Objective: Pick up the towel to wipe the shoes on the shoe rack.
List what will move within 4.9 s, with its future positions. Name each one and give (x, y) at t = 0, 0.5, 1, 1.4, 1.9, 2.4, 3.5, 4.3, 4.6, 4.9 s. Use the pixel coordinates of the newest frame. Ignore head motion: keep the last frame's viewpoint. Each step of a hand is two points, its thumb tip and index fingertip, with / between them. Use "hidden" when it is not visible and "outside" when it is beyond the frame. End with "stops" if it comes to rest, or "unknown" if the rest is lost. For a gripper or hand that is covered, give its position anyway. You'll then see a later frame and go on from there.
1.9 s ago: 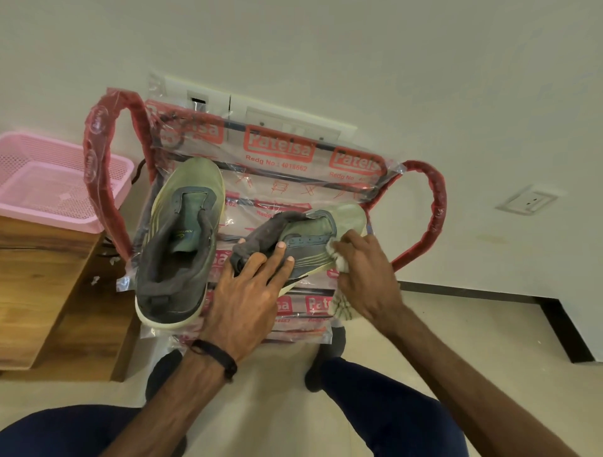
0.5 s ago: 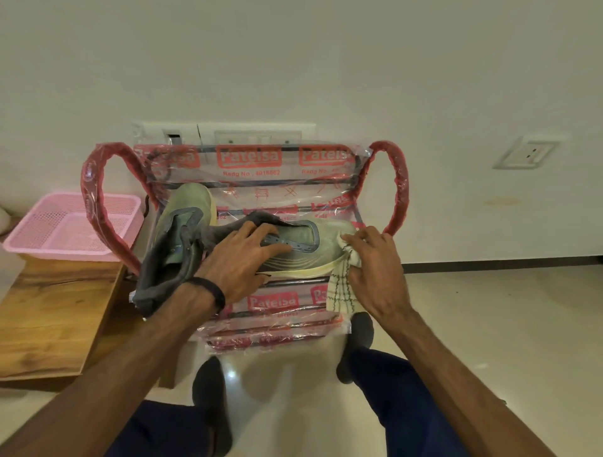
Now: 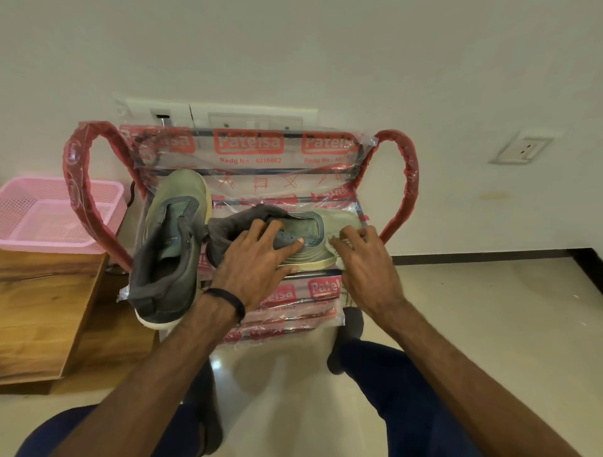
green and grey sneaker: (285, 240) (283, 243) (278, 254) stops
white checked towel: (339, 256) (339, 262) (343, 272) (332, 268) (353, 272) (326, 268) (346, 276) stops
left hand: (291, 267)/(298, 237) (294, 268)/(298, 236) (308, 269)/(310, 235) (301, 279)/(298, 245) (307, 274)/(303, 240) stops
right hand: (338, 276)/(339, 243) (336, 277)/(337, 244) (339, 272)/(337, 238) (336, 294)/(330, 255) (346, 267)/(345, 233) (332, 286)/(320, 256) (340, 273)/(334, 239) (342, 261)/(335, 230) (343, 277)/(328, 246) (345, 279)/(333, 246)

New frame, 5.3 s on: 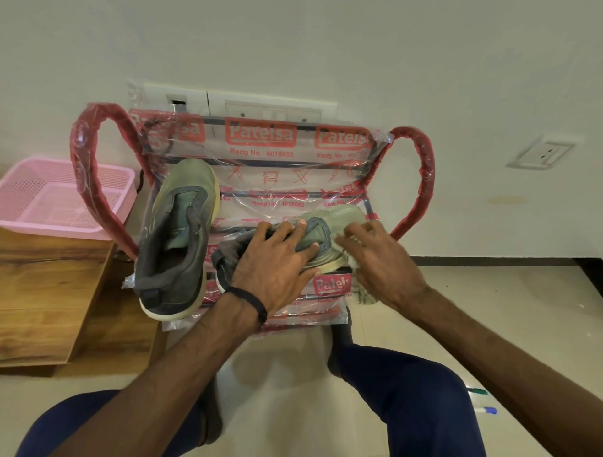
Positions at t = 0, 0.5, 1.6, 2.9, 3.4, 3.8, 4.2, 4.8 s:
white checked towel: (356, 273) (339, 244) (329, 230) (334, 233) (346, 259) (350, 230) (349, 244) (347, 239)
right hand: (357, 266)/(347, 234) (345, 253)/(339, 227) (341, 234)/(334, 210) (340, 244)/(333, 218) (347, 261)/(343, 238) (354, 217)/(355, 199) (343, 248)/(342, 233) (355, 234)/(357, 213)

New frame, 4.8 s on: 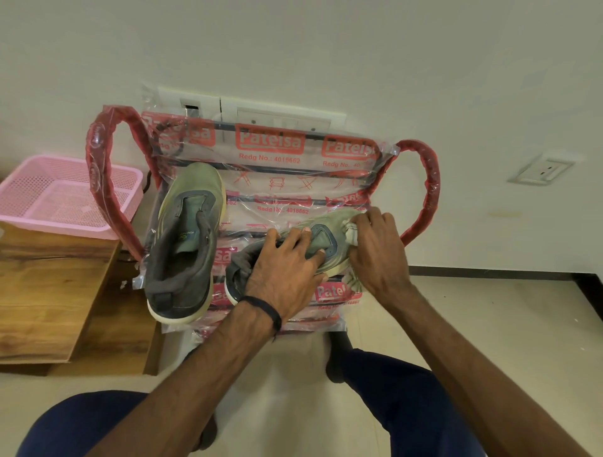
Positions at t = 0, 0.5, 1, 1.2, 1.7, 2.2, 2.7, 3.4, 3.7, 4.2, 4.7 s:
white checked towel: (351, 247) (353, 224) (317, 228) (331, 220) (344, 216) (335, 231) (341, 267) (350, 253) (354, 261) (360, 252) (368, 222)
right hand: (360, 242)/(362, 221) (357, 220)/(361, 207) (321, 234)/(311, 220) (333, 219)/(329, 201) (342, 213)/(342, 201) (339, 237)/(333, 217) (344, 270)/(334, 252) (350, 260)/(345, 239) (351, 263)/(347, 241) (357, 253)/(355, 232) (369, 223)/(368, 202)

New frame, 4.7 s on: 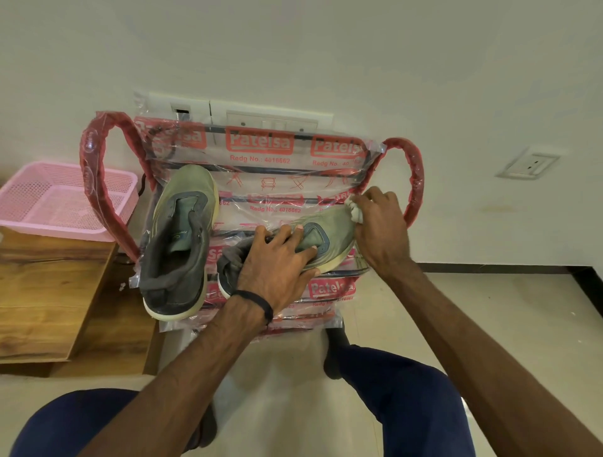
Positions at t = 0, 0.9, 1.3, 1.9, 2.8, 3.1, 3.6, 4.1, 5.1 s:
white checked towel: (356, 219) (338, 257) (341, 229) (330, 237) (308, 223) (331, 218) (343, 220) (324, 216) (359, 250)
right hand: (358, 220)/(356, 199) (340, 260)/(332, 245) (342, 236)/(340, 214) (332, 235)/(327, 220) (311, 226)/(306, 207) (338, 219)/(336, 202) (352, 225)/(354, 209) (329, 218)/(328, 204) (353, 222)/(345, 202)

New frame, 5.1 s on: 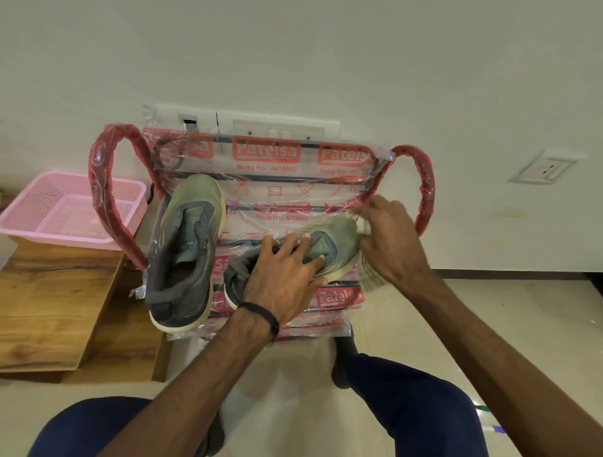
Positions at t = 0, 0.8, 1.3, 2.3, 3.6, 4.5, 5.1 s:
green and grey sneaker: (296, 258) (296, 259) (296, 258) (290, 256) (304, 218) (293, 242) (293, 238)
white checked towel: (367, 259) (339, 238) (349, 226) (357, 262) (353, 222) (314, 255) (330, 223)
left hand: (324, 275)/(320, 252) (324, 273)/(318, 252) (325, 272)/(318, 250) (273, 233)/(270, 231) (278, 226)/(281, 220) (259, 264)/(269, 246) (282, 279)/(255, 233)
right hand: (361, 231)/(353, 210) (343, 237)/(340, 222) (342, 226)/(337, 213) (349, 241)/(338, 225) (352, 211)/(347, 184) (315, 260)/(307, 230) (332, 226)/(320, 203)

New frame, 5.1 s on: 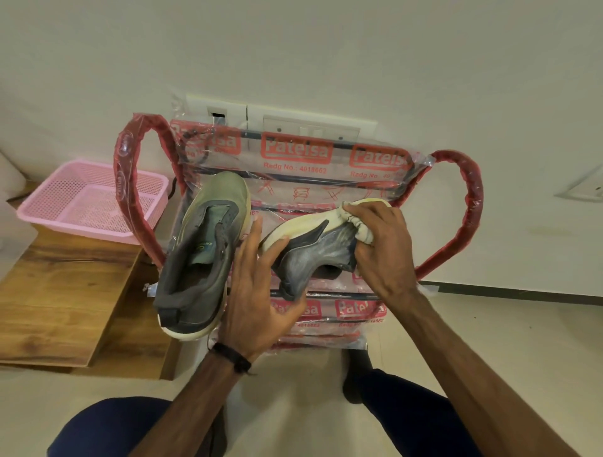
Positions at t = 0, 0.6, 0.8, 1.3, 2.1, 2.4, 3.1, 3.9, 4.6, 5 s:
green and grey sneaker: (320, 245) (324, 240) (325, 240) (326, 239) (326, 236) (327, 235) (327, 234) (333, 240) (326, 237) (320, 221)
white checked towel: (360, 231) (351, 255) (344, 267) (369, 247) (365, 256) (352, 258) (321, 272) (325, 265) (341, 272) (333, 266)
left hand: (306, 289)/(281, 237) (295, 277)/(274, 236) (296, 276)/(277, 235) (296, 278)/(278, 238) (295, 276)/(273, 239) (294, 277)/(272, 239) (299, 274)/(274, 237) (300, 271)/(280, 228) (299, 270)/(269, 227) (293, 245)/(286, 245)
right hand: (362, 235)/(351, 209) (356, 269)/(347, 234) (346, 273)/(339, 238) (371, 249)/(367, 219) (363, 262)/(359, 229) (352, 267)/(345, 235) (330, 287)/(317, 249) (333, 280)/(315, 249) (344, 266)/(337, 235) (341, 268)/(328, 224)

